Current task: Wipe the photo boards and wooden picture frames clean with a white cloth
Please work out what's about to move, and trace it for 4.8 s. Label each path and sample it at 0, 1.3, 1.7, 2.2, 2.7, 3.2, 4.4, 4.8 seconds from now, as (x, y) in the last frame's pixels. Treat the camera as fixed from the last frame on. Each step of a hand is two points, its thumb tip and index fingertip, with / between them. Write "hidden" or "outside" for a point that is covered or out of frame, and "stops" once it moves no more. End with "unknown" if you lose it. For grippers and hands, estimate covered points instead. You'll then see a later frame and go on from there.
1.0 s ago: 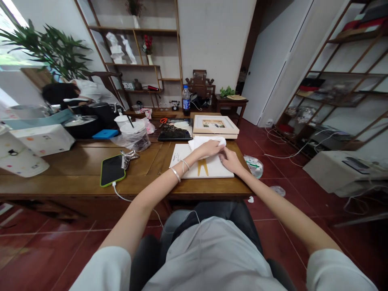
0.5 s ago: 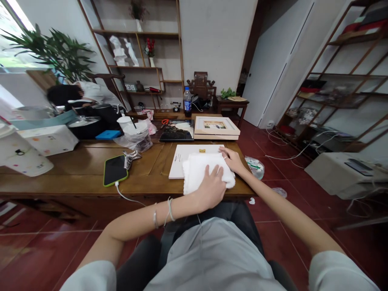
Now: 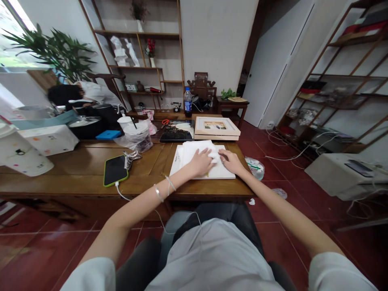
white cloth: (198, 158) (197, 148) (199, 165) (196, 156) (187, 148) (178, 176) (175, 175) (175, 152)
left hand: (216, 163)/(212, 162) (212, 155)/(208, 155) (210, 179)/(210, 178) (209, 168)/(207, 168) (203, 152)/(199, 155) (191, 192)/(191, 195) (184, 193)/(180, 198) (187, 160)/(179, 164)

